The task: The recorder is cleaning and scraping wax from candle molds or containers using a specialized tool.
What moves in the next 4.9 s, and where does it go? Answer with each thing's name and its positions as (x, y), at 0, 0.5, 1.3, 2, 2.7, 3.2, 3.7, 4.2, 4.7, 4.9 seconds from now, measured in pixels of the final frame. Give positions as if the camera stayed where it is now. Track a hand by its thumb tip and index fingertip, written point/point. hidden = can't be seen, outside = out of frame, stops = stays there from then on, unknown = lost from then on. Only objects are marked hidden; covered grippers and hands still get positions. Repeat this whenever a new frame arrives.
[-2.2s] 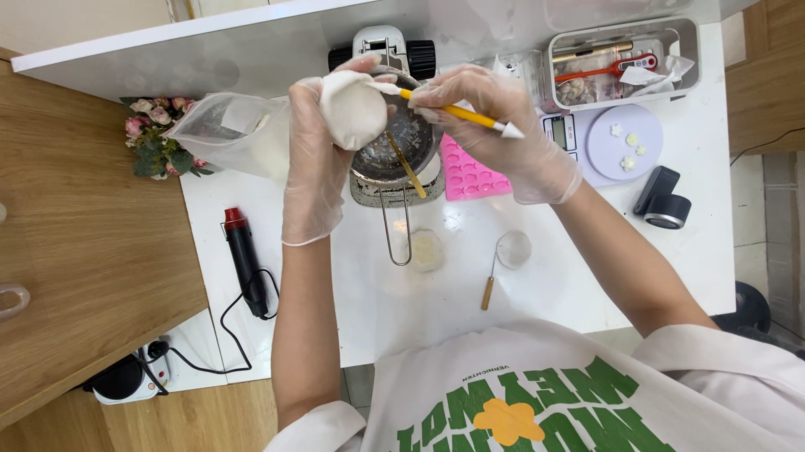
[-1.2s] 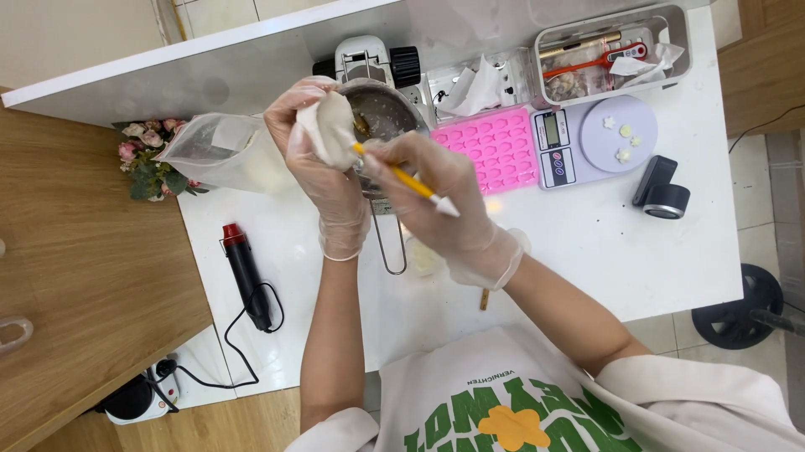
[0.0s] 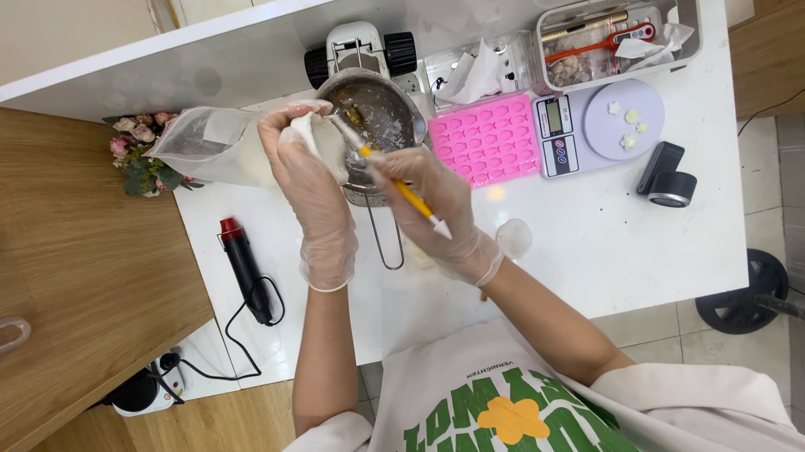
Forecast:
yellow-handled scraping tool: (392, 180) (395, 172) (387, 183) (378, 118) (379, 96) (394, 135) (395, 166) (404, 169) (405, 172) (414, 144)
white round silicone mold: (321, 144) (328, 146) (329, 150) (327, 147) (332, 140) (327, 141) (320, 130) (333, 134) (333, 142) (337, 133)
left hand: (305, 132)/(308, 114) (305, 133)/(308, 115) (297, 137)/(303, 119) (288, 137)/(314, 112) (292, 126)/(319, 104) (295, 122)/(317, 107) (293, 112)/(312, 97) (295, 107)/(325, 98) (300, 101)/(324, 118) (323, 86)/(341, 111)
right hand: (373, 170)/(376, 172) (379, 167)/(380, 167) (352, 173)/(362, 171) (336, 104)/(356, 132) (337, 81)/(361, 109) (348, 128)/(364, 141) (365, 167)/(361, 157) (376, 167)/(381, 158) (389, 180)/(381, 167) (396, 156)/(386, 145)

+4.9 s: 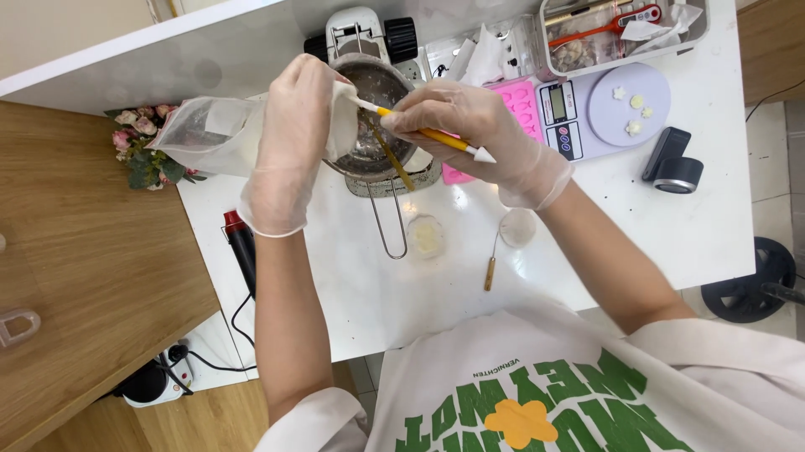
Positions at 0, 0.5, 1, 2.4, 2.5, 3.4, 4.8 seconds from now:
yellow-handled scraping tool: (420, 128) (424, 130) (426, 145) (380, 190) (392, 173) (405, 175) (422, 184)
white round silicone mold: (342, 119) (339, 117) (340, 113) (318, 121) (317, 122) (308, 126) (307, 118)
left hand: (328, 71)/(346, 97) (327, 70)/(354, 88) (328, 72)/(355, 89) (297, 97)/(315, 80) (286, 110)/(303, 83) (264, 115)/(277, 87) (271, 103)/(286, 76)
right hand: (403, 141)/(393, 129) (413, 137)/(398, 132) (411, 147)/(399, 144) (365, 187)/(351, 173) (384, 179)/(375, 161) (388, 173)/(386, 162) (405, 188)/(402, 177)

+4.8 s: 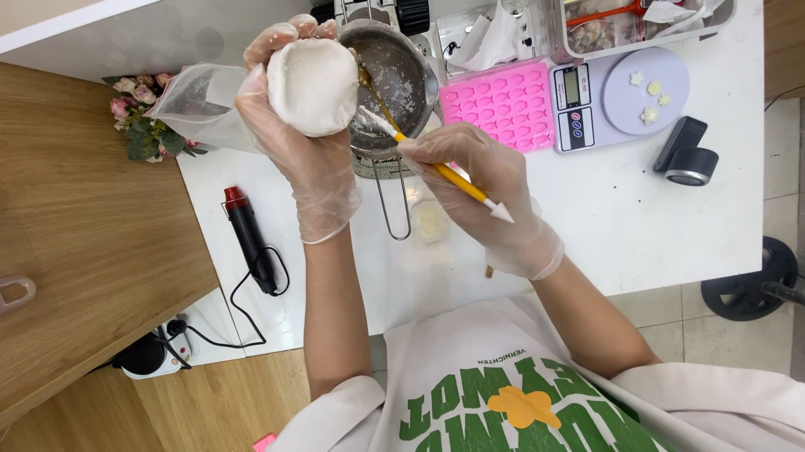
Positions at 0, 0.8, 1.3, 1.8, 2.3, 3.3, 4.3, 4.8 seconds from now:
yellow-handled scraping tool: (435, 166) (429, 172) (429, 177) (423, 169) (432, 156) (427, 155) (429, 124) (426, 131)
white round silicone mold: (313, 87) (326, 84) (328, 90) (328, 90) (333, 93) (337, 96) (353, 103) (341, 105)
left hand: (273, 67)/(292, 37) (288, 74)/(302, 34) (291, 89)/(300, 51) (286, 88)/(300, 49) (290, 83)/(310, 53) (289, 67)/(313, 47) (319, 81)/(338, 60) (300, 84)/(300, 39)
right hand: (416, 169)/(414, 157) (410, 172)/(410, 158) (408, 178)/(416, 166) (400, 166)/(398, 146) (400, 153)/(404, 137) (400, 147)/(402, 137) (388, 127)/(395, 106) (401, 134)/(406, 122)

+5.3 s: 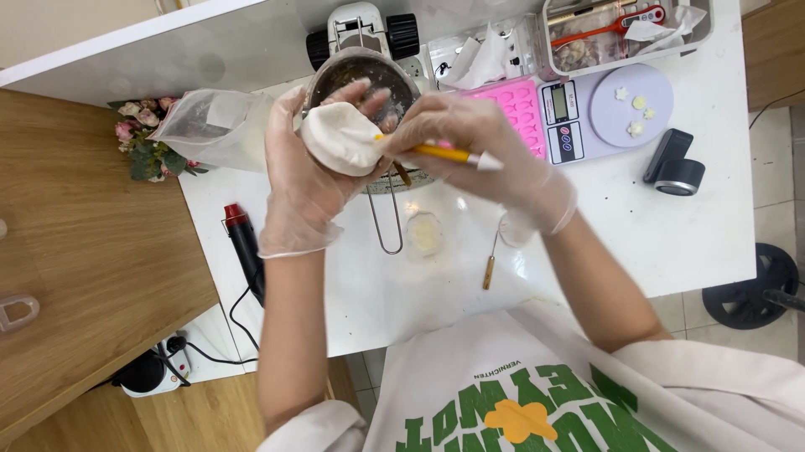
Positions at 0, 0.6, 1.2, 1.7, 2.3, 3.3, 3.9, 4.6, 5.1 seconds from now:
yellow-handled scraping tool: (428, 149) (443, 93) (445, 98) (473, 109) (486, 123) (467, 142) (485, 163) (469, 169) (485, 155)
white round silicone mold: (342, 138) (336, 122) (349, 118) (300, 173) (388, 240) (398, 233) stops
left hand: (294, 92)/(358, 81) (316, 70)/(361, 82) (342, 71)/(360, 120) (282, 134)/(328, 148) (371, 215)/(416, 223) (384, 193)/(425, 216) (383, 193)/(410, 222) (389, 197)/(411, 227) (391, 197)/(413, 229)
right hand: (401, 162)/(388, 154) (412, 117)/(394, 110) (411, 120)/(397, 107) (444, 105)/(442, 106) (457, 116)/(452, 116) (444, 146)/(435, 132) (467, 163)/(454, 164) (472, 173)/(463, 182) (457, 148)/(451, 141)

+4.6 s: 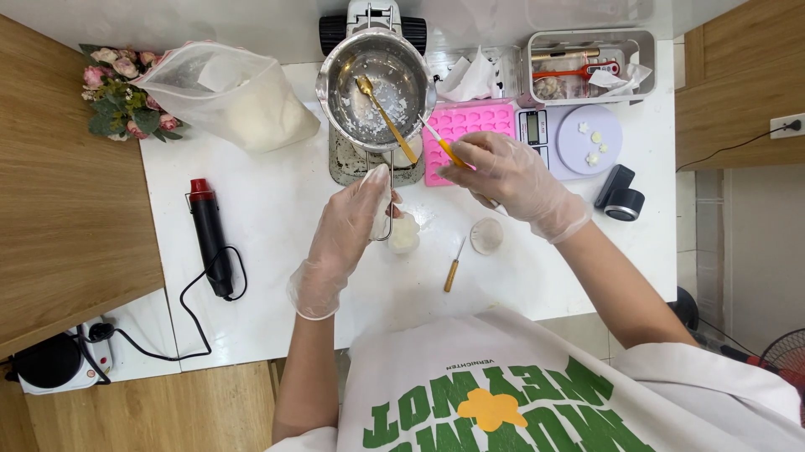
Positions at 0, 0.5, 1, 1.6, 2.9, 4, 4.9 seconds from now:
yellow-handled scraping tool: (458, 159) (477, 142) (514, 141) (455, 112) (503, 53) (439, 84) (437, 85)
white round silicone mold: (380, 205) (384, 205) (367, 220) (357, 90) (370, 75) (365, 80) (390, 69)
left hand: (387, 169)/(399, 207) (389, 169)/(402, 208) (366, 186)/(384, 211) (346, 38)/(387, 59) (369, 21)/(395, 70) (376, 41)/(371, 83) (388, 43)/(375, 94)
right hand: (460, 163)/(451, 170) (451, 134)/(449, 125) (488, 128)/(488, 126) (419, 123)/(412, 109) (464, 42)/(457, 49) (423, 105)/(409, 99) (401, 103)/(395, 90)

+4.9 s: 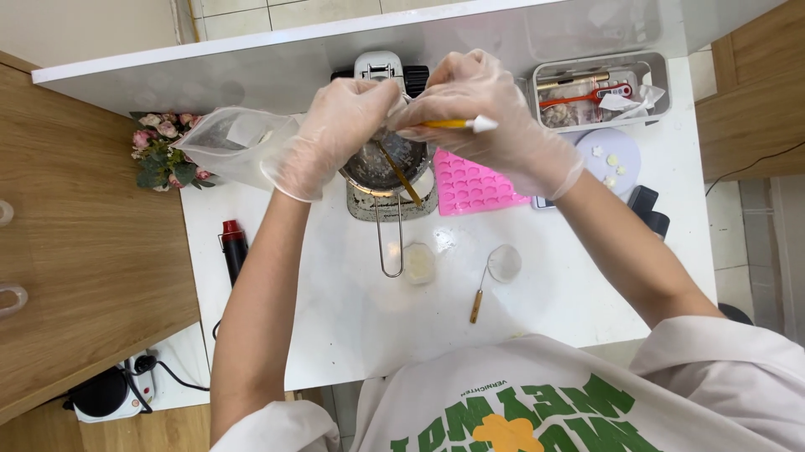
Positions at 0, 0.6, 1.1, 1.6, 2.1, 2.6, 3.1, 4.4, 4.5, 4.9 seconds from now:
yellow-handled scraping tool: (438, 123) (479, 122) (621, 219) (673, 268) (703, 301) (711, 303) (633, 255) (481, 211) (468, 218) (455, 212)
white round silicone mold: (394, 110) (359, 126) (311, 294) (361, 290) (348, 291) (348, 291) (348, 291) hidden hidden hidden
white round silicone mold: (504, 262) (504, 262) (504, 262) (504, 262) (504, 262) (515, 249) (535, 282) (405, 142) (407, 147) (415, 152)
left hand: (391, 87)/(382, 133) (349, 83)/(379, 86) (286, 281)/(307, 259) (352, 280)/(344, 290) (512, 269)/(518, 216) (501, 266)/(514, 231) (510, 241)/(510, 240) (372, 135)/(402, 108) (369, 140)/(405, 118) (379, 143)/(403, 130)
right hand: (406, 141)/(398, 131) (440, 139)/(440, 127) (626, 210)/(612, 203) (682, 254)/(669, 249) (709, 285)/(694, 279) (716, 289)/(698, 282) (638, 240)/(627, 239) (470, 200)/(482, 203) (451, 203)/(471, 205) (433, 190)/(452, 202)

